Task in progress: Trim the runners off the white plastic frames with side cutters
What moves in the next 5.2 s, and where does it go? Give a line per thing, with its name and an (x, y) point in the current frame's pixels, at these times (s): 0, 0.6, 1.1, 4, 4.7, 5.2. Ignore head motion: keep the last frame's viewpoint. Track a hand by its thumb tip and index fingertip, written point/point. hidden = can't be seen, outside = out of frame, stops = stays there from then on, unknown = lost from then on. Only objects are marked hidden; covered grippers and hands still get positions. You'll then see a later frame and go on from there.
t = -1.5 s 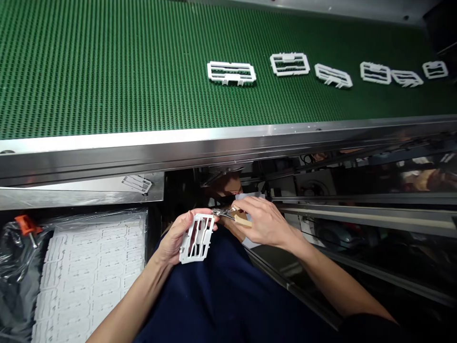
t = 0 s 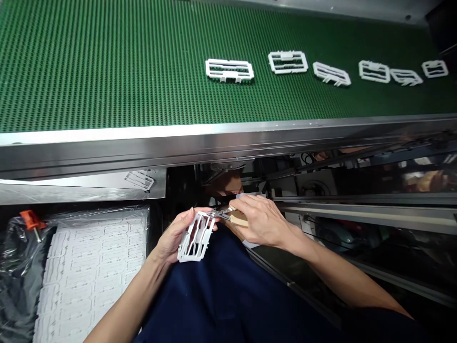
side cutters with tan handles: (231, 216) (231, 216) (231, 213) (250, 208) (249, 185) (229, 195)
small stack of white plastic frames: (196, 236) (198, 235) (199, 233) hidden (186, 224) (180, 210)
white plastic frame: (229, 71) (229, 71) (229, 71) (223, 55) (222, 204) (217, 221)
left hand: (197, 209)/(212, 211) (200, 210)/(214, 210) (201, 206)/(214, 207) (215, 73)/(208, 55) (215, 198)/(211, 200) (212, 200)/(208, 203)
right hand: (235, 220)/(235, 214) (233, 218)/(236, 214) (233, 213)/(237, 211) (240, 209)/(242, 203) (230, 192)/(238, 191) (218, 212)/(225, 207)

